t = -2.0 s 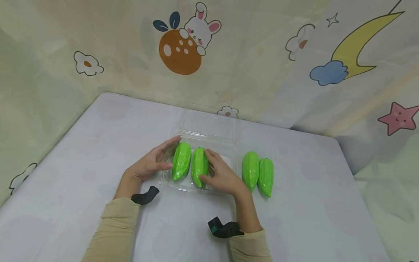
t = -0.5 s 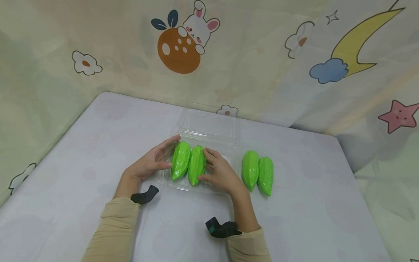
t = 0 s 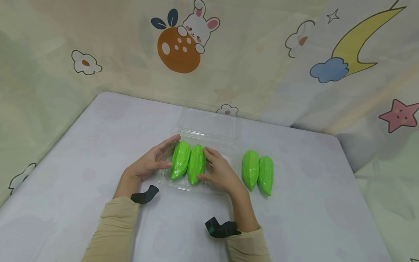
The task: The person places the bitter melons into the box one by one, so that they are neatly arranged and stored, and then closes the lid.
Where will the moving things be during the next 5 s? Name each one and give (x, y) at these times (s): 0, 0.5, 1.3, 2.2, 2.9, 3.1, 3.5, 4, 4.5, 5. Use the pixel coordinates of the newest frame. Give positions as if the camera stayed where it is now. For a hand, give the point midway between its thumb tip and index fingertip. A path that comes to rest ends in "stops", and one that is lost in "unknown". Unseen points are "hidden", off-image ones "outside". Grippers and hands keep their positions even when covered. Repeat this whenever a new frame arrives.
right hand: (201, 163) (199, 162) (203, 161) (230, 152) (266, 154) (270, 155) (275, 160) (273, 170) (270, 177) (269, 177)

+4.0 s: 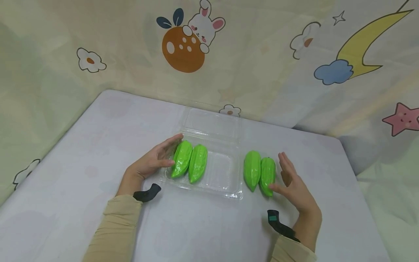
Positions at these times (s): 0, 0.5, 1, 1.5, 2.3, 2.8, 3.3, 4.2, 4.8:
green bitter melon: (268, 176) (268, 176) (267, 176) (268, 175) (268, 175) (269, 173) (270, 171) (260, 165) (253, 163)
right hand: (275, 171) (273, 178) stops

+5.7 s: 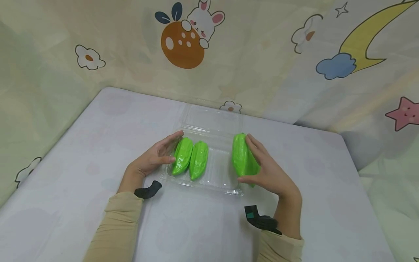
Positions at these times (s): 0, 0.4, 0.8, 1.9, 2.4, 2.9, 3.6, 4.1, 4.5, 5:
green bitter melon: (241, 155) (233, 154) (225, 154) (216, 158) (216, 159) stops

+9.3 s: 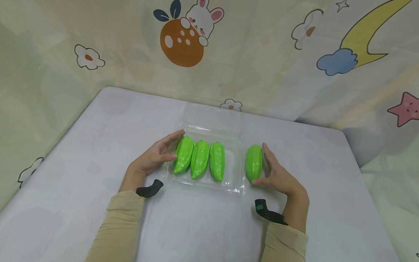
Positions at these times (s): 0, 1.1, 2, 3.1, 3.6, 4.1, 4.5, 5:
green bitter melon: (254, 163) hidden hidden hidden hidden (255, 160) (256, 157) (256, 154)

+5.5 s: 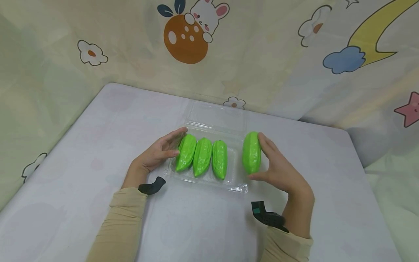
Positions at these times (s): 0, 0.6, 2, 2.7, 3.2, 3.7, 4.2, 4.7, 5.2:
green bitter melon: (252, 153) (239, 154) (234, 160) (234, 162) (233, 162) (233, 163) (233, 168) stops
right hand: (255, 156) (243, 155) (235, 161) (235, 158) (234, 160) (233, 160) (245, 145) (252, 129) (248, 134)

